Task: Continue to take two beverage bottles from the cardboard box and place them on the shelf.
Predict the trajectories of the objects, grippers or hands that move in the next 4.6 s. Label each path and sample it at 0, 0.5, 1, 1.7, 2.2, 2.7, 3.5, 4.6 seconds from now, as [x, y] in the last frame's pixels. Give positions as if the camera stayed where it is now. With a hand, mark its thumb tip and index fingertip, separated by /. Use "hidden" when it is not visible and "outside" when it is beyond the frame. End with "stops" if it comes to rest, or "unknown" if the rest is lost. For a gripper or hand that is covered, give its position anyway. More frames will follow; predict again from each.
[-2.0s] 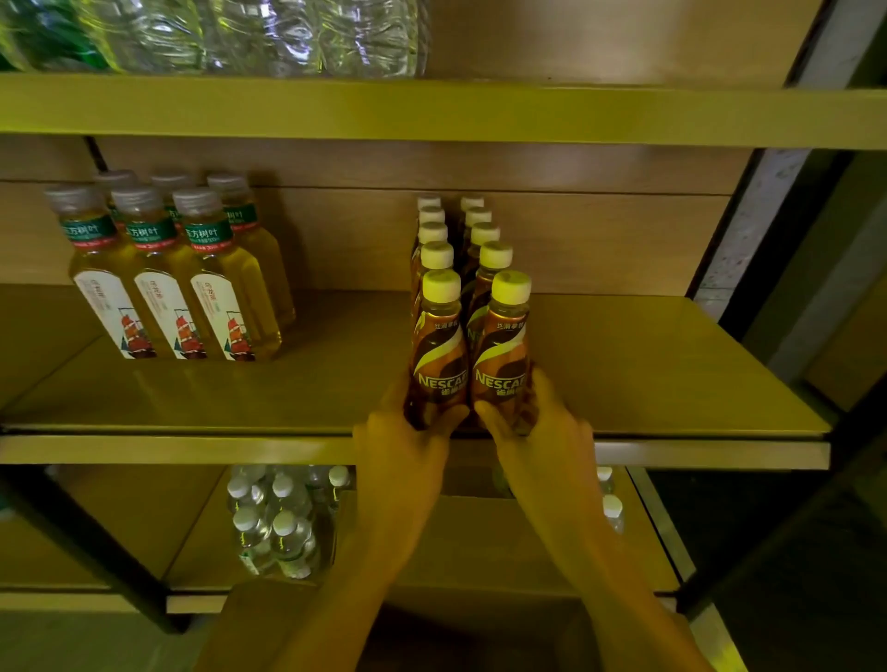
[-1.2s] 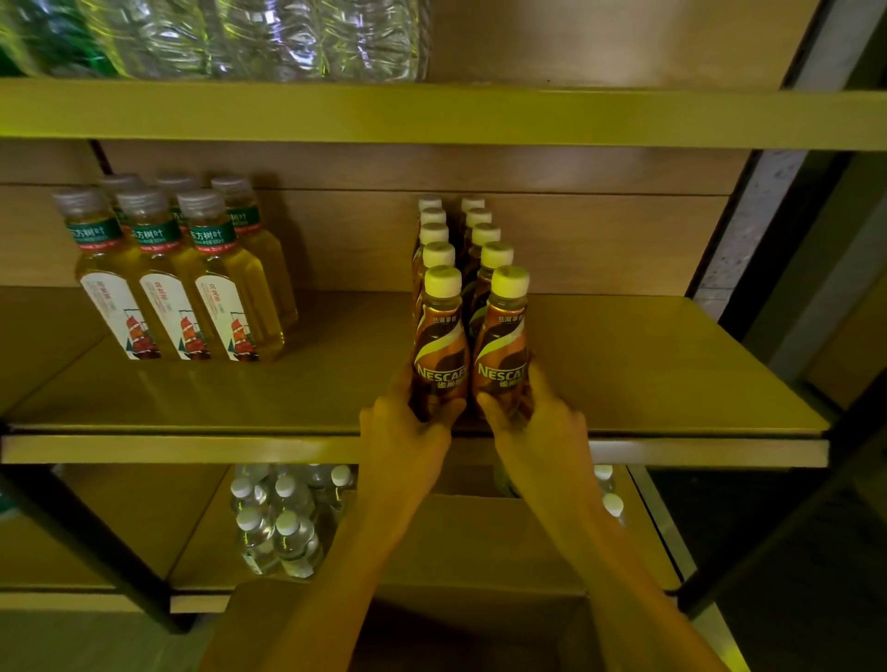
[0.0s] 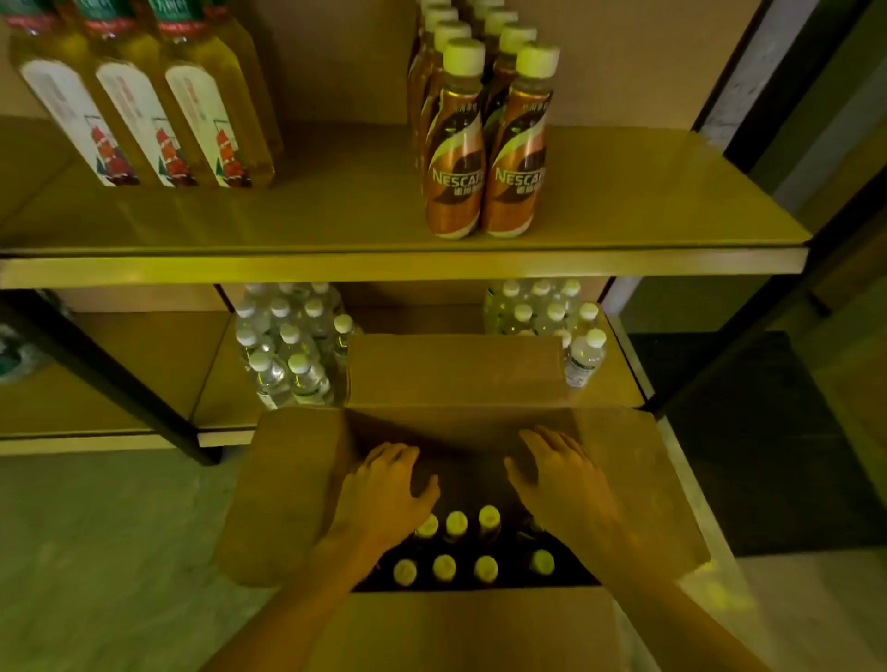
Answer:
Nescafe coffee bottle: [489, 524] [489, 524] [490, 525] [514, 456] [625, 325] [677, 141] [624, 152] [597, 135]
Nescafe coffee bottle: [528, 528] [528, 528] [535, 532] [553, 492] [698, 343] [733, 153] [678, 158] [649, 137]
left hand: [437, 471]/[419, 442] [491, 532]/[487, 500] [486, 548]/[506, 514] [532, 483]/[519, 452] [655, 343]/[645, 309] [724, 119]/[693, 127] [660, 192]/[607, 151] [615, 179]/[589, 156]
right hand: [509, 456]/[521, 426] [538, 527]/[555, 533] [514, 536]/[531, 533] [532, 492]/[544, 476] [705, 358]/[679, 320] [741, 133]/[729, 121] [664, 204]/[688, 157] [625, 176]/[653, 150]

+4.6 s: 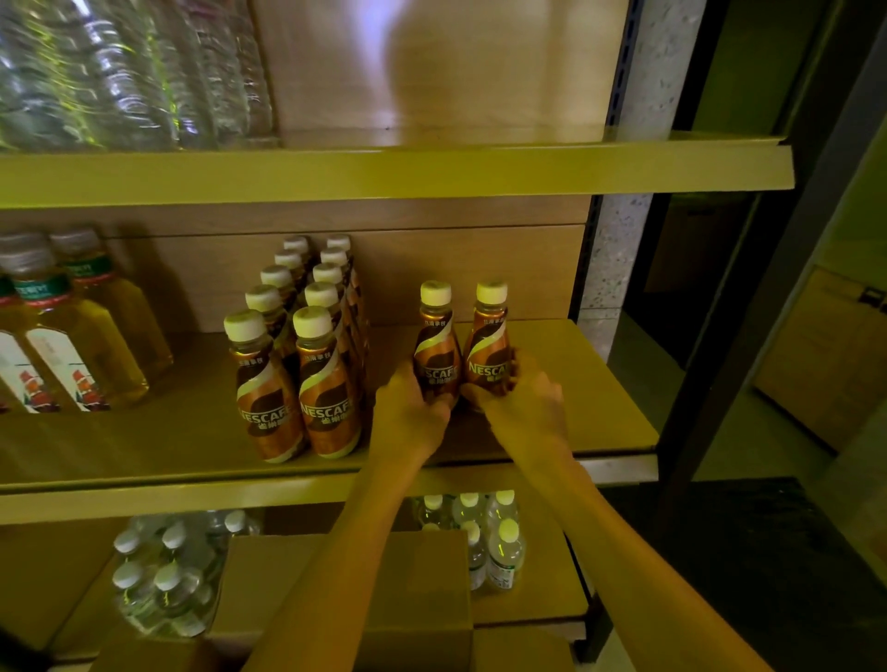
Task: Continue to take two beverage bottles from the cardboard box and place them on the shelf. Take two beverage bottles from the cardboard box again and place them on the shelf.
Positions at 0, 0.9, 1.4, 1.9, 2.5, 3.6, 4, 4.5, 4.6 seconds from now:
Nescafe coffee bottle: [437, 349] [428, 284] [429, 281] [427, 305] stops
Nescafe coffee bottle: [488, 348] [465, 283] [465, 281] [466, 298] stops
Nescafe coffee bottle: outside outside outside outside outside outside outside outside [321, 649]
Nescafe coffee bottle: outside outside outside outside outside outside outside outside [402, 657]
left hand: [450, 392]/[427, 369] [440, 317]/[417, 300] [445, 319]/[415, 306] [493, 398]/[464, 386] [397, 621]/[371, 578] outside outside outside outside/[348, 634]
right hand: [461, 387]/[494, 358] [445, 318]/[475, 296] [468, 326]/[482, 304] [498, 403]/[511, 390] [459, 619]/[469, 585] outside outside outside outside/[394, 640]

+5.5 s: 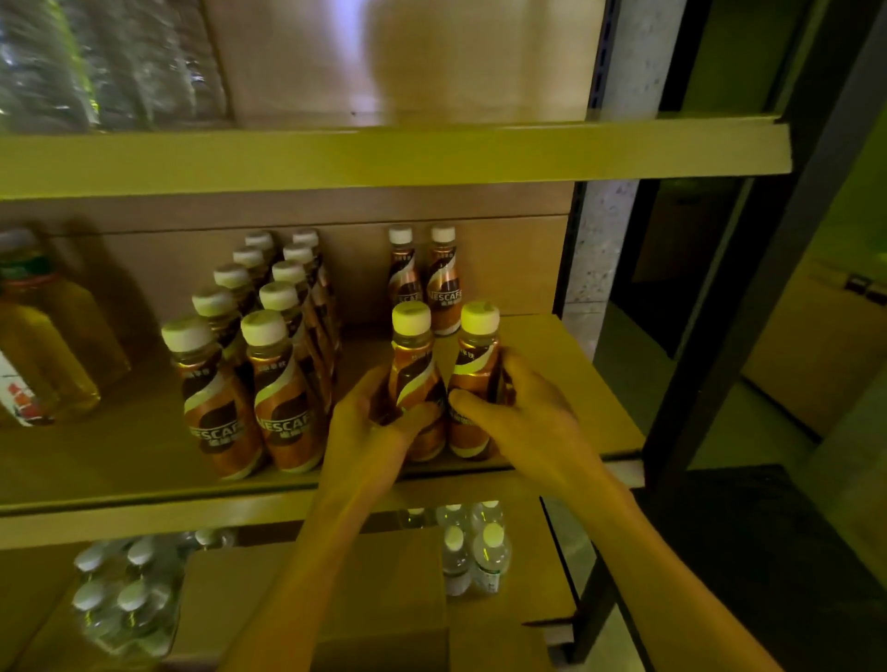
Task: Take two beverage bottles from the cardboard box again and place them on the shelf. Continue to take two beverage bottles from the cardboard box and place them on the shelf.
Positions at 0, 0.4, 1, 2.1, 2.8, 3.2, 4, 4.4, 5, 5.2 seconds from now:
Nescafe coffee bottle: [416, 384] [416, 383] [413, 349] [407, 297] [408, 277] stops
Nescafe coffee bottle: [473, 384] [474, 380] [465, 346] [449, 295] [448, 319] stops
left hand: [433, 407]/[428, 377] [446, 436]/[408, 387] [428, 400]/[404, 373] [425, 341]/[399, 325] [403, 488]/[380, 446] [317, 667]/[310, 605] outside outside outside outside/[343, 641]
right hand: [450, 390]/[465, 364] [438, 434]/[495, 377] [464, 409]/[472, 364] [451, 347]/[462, 320] [430, 482]/[449, 446] outside/[371, 610] outside outside outside outside

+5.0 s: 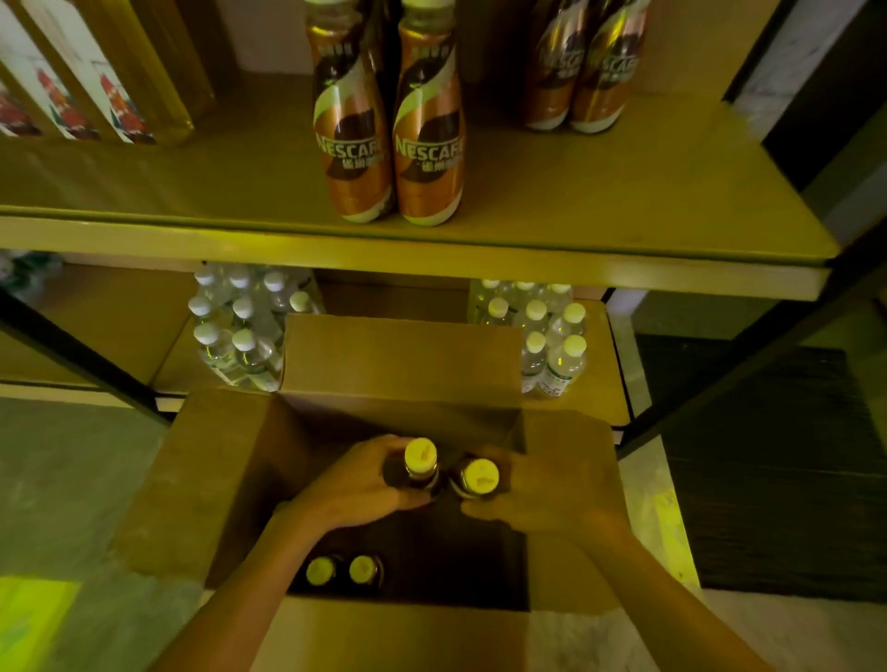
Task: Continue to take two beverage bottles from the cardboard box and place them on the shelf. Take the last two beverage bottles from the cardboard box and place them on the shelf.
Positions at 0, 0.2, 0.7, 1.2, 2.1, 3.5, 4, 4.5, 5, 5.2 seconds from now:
Nescafe coffee bottle: [419, 468] [447, 406] [633, 101] [598, 119] [580, 108] [562, 62] [568, 58] [557, 96] stops
Nescafe coffee bottle: [475, 482] [522, 420] [768, 94] [685, 122] [657, 118] [627, 65] [631, 63] [620, 94] stops
left hand: [434, 497]/[442, 456] [460, 436]/[466, 387] [666, 97]/[648, 66] [642, 97]/[600, 84] [605, 180]/[570, 107] [576, 121]/[546, 90] [588, 125]/[550, 104] [590, 280]/[561, 241] [422, 454]/[410, 417] [373, 505]/[366, 471]
right hand: [486, 498]/[477, 469] [494, 452]/[492, 414] [745, 108]/[708, 77] [663, 122]/[663, 93] [613, 180]/[666, 114] [589, 124]/[625, 92] [606, 124]/[647, 92] [606, 277]/[618, 255] [464, 465]/[471, 432] [435, 516]/[438, 483]

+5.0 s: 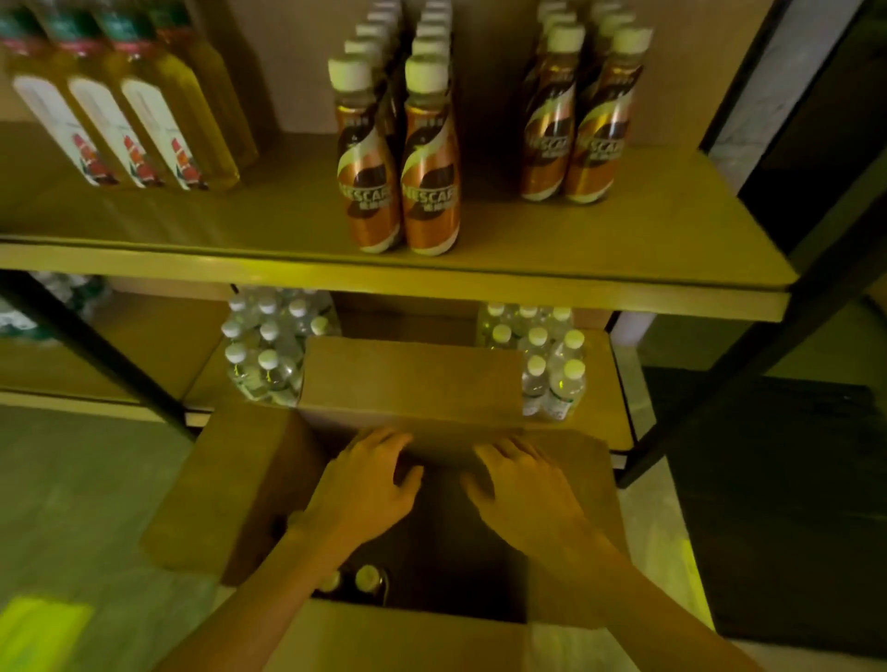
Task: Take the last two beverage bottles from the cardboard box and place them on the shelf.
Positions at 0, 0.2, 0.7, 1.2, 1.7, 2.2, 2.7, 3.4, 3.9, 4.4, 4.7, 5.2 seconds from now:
Nescafe coffee bottle: [328, 583] [328, 583] [328, 583] [332, 587] [368, 519] [484, 378] [588, 143] [569, 165] [559, 167] [558, 169] [555, 152] [554, 143]
Nescafe coffee bottle: [370, 583] [370, 583] [370, 583] [369, 581] [418, 526] [557, 370] [674, 136] [639, 167] [627, 163] [624, 173] [617, 154] [616, 145]
left hand: [425, 461]/[414, 428] [378, 512]/[374, 481] [303, 569]/[342, 535] [324, 564]/[338, 569] [380, 545]/[389, 519] [497, 401]/[495, 361] [602, 146]/[598, 125] [587, 224]/[545, 171] [578, 239]/[540, 173] [577, 235]/[540, 173] [568, 221]/[540, 177] [568, 212]/[544, 174]
right hand: [463, 471]/[470, 442] [437, 524]/[441, 495] [399, 581]/[391, 560] [371, 595]/[355, 548] [409, 543]/[408, 506] [549, 392]/[545, 341] [662, 123]/[648, 120] [605, 210]/[646, 178] [578, 228]/[622, 178] [591, 235]/[621, 188] [588, 220]/[610, 186] [587, 209]/[611, 173]

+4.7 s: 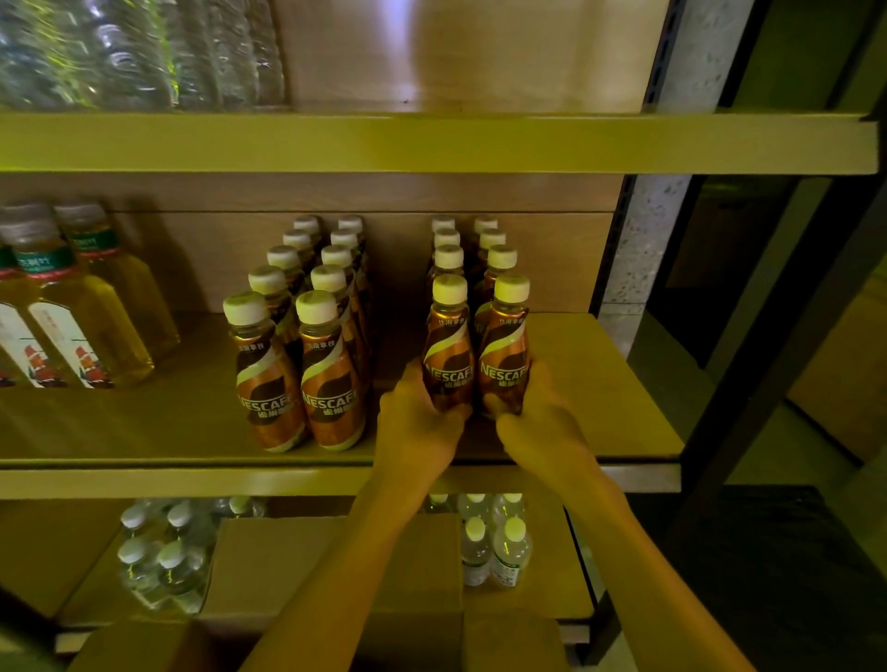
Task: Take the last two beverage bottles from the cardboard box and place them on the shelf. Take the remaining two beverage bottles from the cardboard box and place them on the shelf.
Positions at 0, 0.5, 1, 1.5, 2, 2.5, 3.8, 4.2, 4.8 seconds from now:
left hand: [469, 406]/[441, 364] [470, 395]/[446, 360] [475, 430]/[440, 391] [408, 617]/[385, 555] outside outside unknown
right hand: [490, 401]/[507, 368] [489, 388]/[507, 354] [510, 436]/[521, 417] [451, 602]/[466, 556] outside outside outside outside outside/[320, 643]

